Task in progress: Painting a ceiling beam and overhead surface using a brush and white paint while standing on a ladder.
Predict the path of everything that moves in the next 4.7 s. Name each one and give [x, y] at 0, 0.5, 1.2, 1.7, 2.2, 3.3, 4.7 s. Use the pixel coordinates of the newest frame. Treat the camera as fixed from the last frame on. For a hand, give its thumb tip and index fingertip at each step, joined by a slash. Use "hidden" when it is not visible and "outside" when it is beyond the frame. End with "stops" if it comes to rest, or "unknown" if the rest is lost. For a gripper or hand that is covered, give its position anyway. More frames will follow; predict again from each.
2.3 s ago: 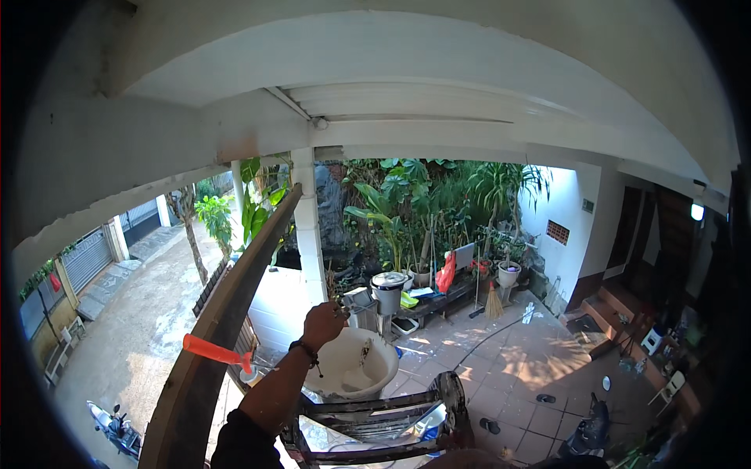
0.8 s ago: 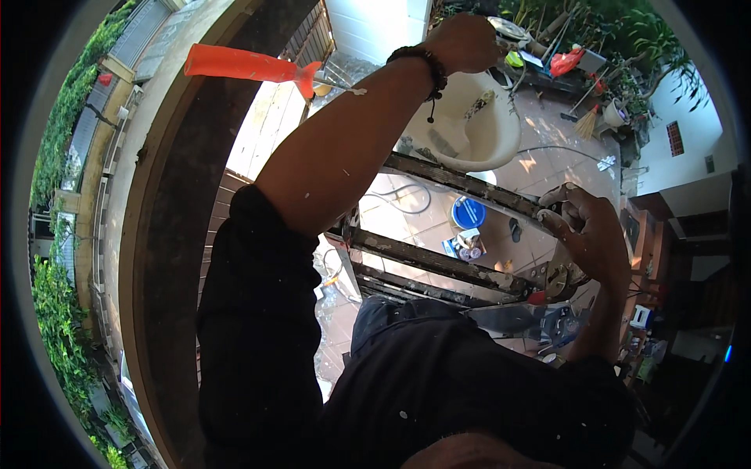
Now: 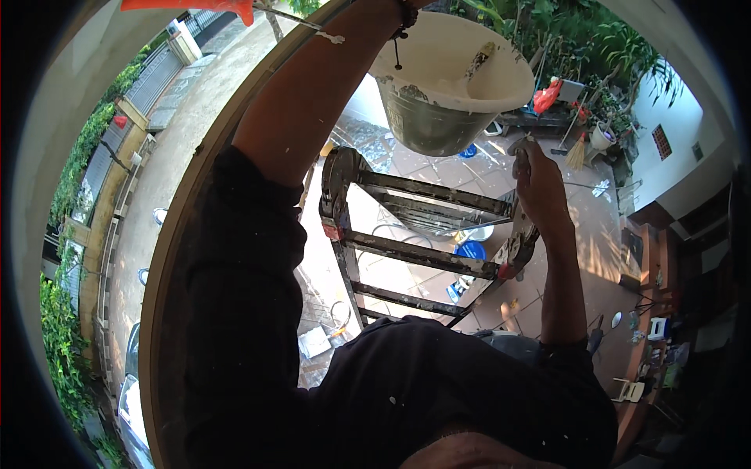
paint bucket with an orange-handled roller: [448, 80] [447, 140] [425, 200] [415, 170] [421, 172] [422, 167] [421, 163]
wide paintbrush: [478, 63] [478, 63] [478, 63] [478, 63] [482, 153] [415, 132] [552, 46]
left hand: outside outside [449, 124]/[448, 95] [436, 260]/[423, 233] [452, 268]/[427, 237] [439, 255]/[404, 234] [449, 249]/[437, 232]
right hand: [519, 161]/[519, 151] [552, 164]/[565, 146] [543, 160]/[563, 136] [543, 154]/[556, 135] [491, 162]/[483, 142] [428, 151]/[437, 131] [597, 40]/[594, 35]

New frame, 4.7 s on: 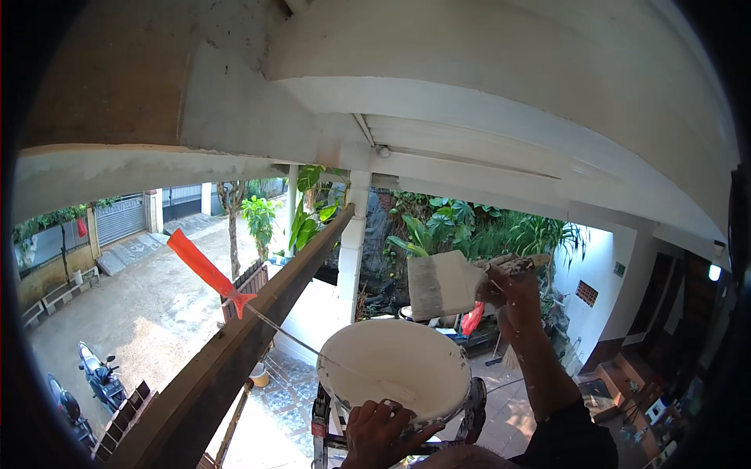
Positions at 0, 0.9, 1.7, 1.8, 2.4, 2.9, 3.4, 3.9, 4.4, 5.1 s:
wide paintbrush: [467, 280] outside [555, 37] [560, 40] outside [619, 44] outside [632, 60] outside [683, 117]
right hand: [490, 270]/[489, 266] outside/[430, 5] [544, 15]/[550, 25] [554, 21]/[559, 31] outside [610, 34]/[625, 30] outside [624, 43]/[640, 51] outside [687, 98]/[693, 116]

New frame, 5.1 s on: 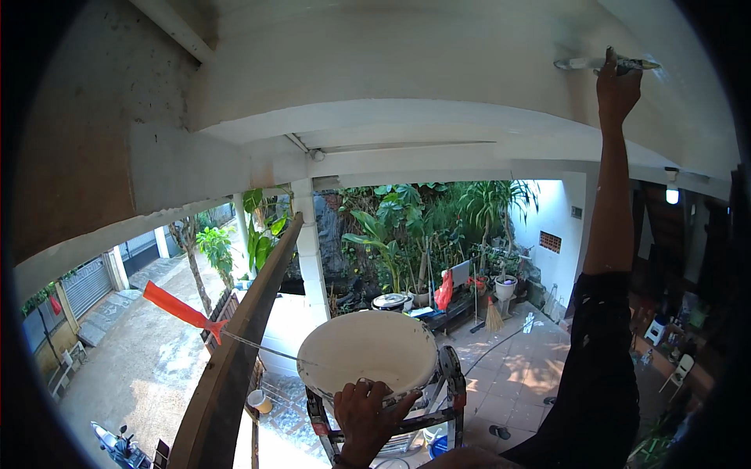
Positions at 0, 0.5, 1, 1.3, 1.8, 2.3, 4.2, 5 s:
wide paintbrush: [601, 64] [333, 44] [231, 72] [211, 84] [486, 60] [345, 54] hidden [528, 203]
left hand: [414, 397]/[387, 393] [415, 397]/[386, 395] [421, 391]/[390, 386] [422, 394]/[391, 387] [421, 394]/[391, 389] [419, 395]/[387, 395] [401, 401]/[379, 405] [401, 423]/[397, 410]
right hand: [603, 46]/[613, 61] [330, 12]/outside [225, 41]/[243, 19] [217, 46]/[236, 27] [499, 43]/[514, 44] [350, 64]/[355, 39] unknown

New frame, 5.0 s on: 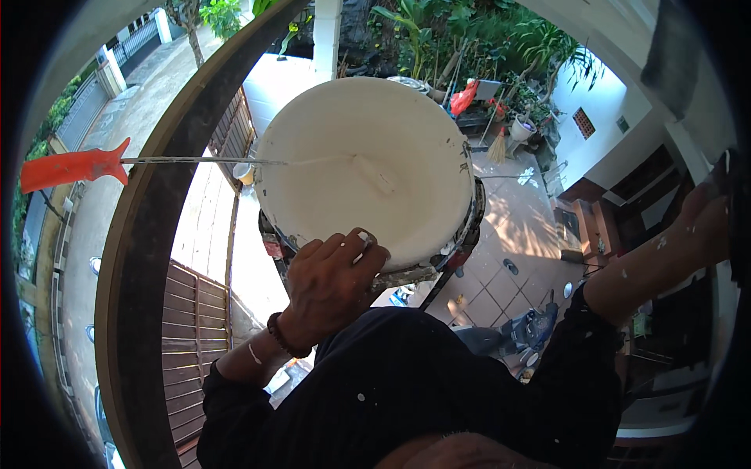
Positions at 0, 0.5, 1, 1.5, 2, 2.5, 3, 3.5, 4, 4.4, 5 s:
paint bucket with an orange-handled roller: [364, 176] [365, 177] [372, 178] [371, 174] [378, 168] stops
wide paintbrush: [695, 111] [357, 162] [367, 144] [428, 160] [693, 165] hidden hidden hidden hidden hidden hidden
left hand: [379, 275]/[380, 256] [387, 272]/[392, 252] [379, 281]/[380, 259] [386, 254]/[377, 232] [395, 232]/[387, 211] [387, 230]/[378, 212] [379, 239]/[370, 223] [368, 238]/[358, 224] unknown

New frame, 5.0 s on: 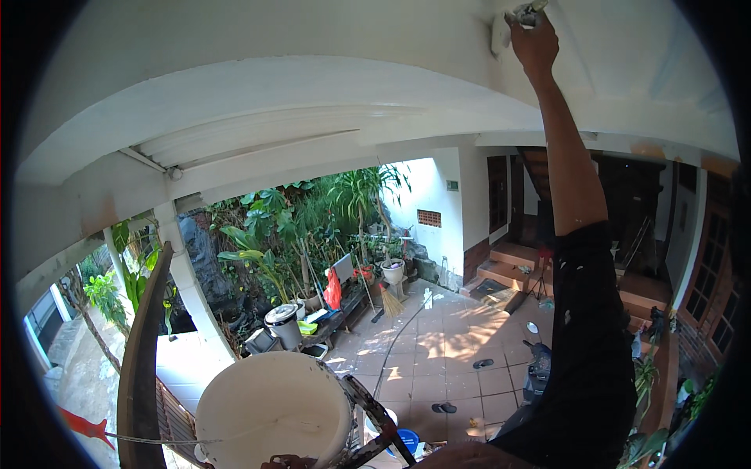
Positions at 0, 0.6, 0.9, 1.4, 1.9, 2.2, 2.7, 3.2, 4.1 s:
wide paintbrush: [513, 23] [531, 30] [541, 60] [531, 15] outside [481, 9] [534, 33] outside [533, 31]
left hand: [318, 455]/[306, 452] [322, 454]/[310, 449] [325, 453]/[313, 449] [333, 448]/[321, 444] [331, 450]/[319, 446] [331, 449]/[319, 443] [325, 455]/[313, 449] [330, 467]/[315, 460] [330, 468]/[312, 460]
right hand: [510, 15]/[526, 13] [536, 30]/[537, 27] [541, 57]/[546, 54] [541, 18]/[544, 15] outside outside [537, 29]/[548, 32] outside [542, 25]/[545, 28]

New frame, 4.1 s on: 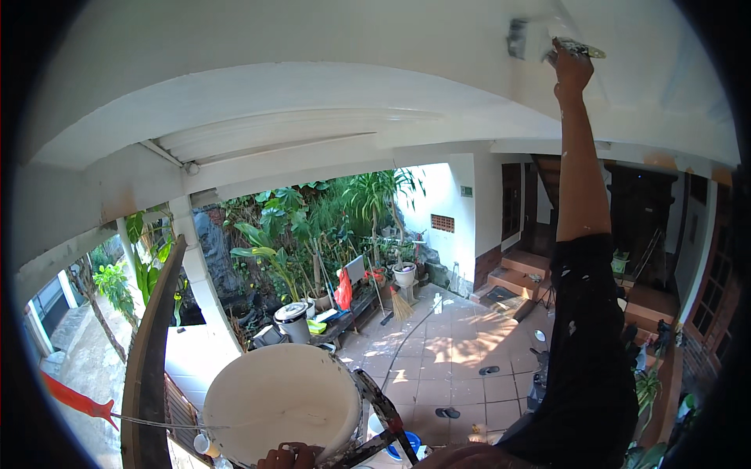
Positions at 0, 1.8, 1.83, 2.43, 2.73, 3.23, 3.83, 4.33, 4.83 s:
wide paintbrush: [549, 43] [574, 92] [572, 88] outside [117, 60] [496, 43] [82, 47] outside [549, 36]
left hand: [336, 460]/[319, 451] [346, 458]/[324, 454] [347, 459]/[324, 454] [350, 458]/[326, 450] [346, 455]/[328, 449] [347, 451]/[330, 449] [351, 449]/[333, 446] [341, 455]/[331, 449] [345, 460]/[328, 451]
right hand: [557, 38]/[561, 41] [574, 85]/[587, 88] [571, 81]/[584, 83] outside outside [499, 29]/[509, 31] unknown

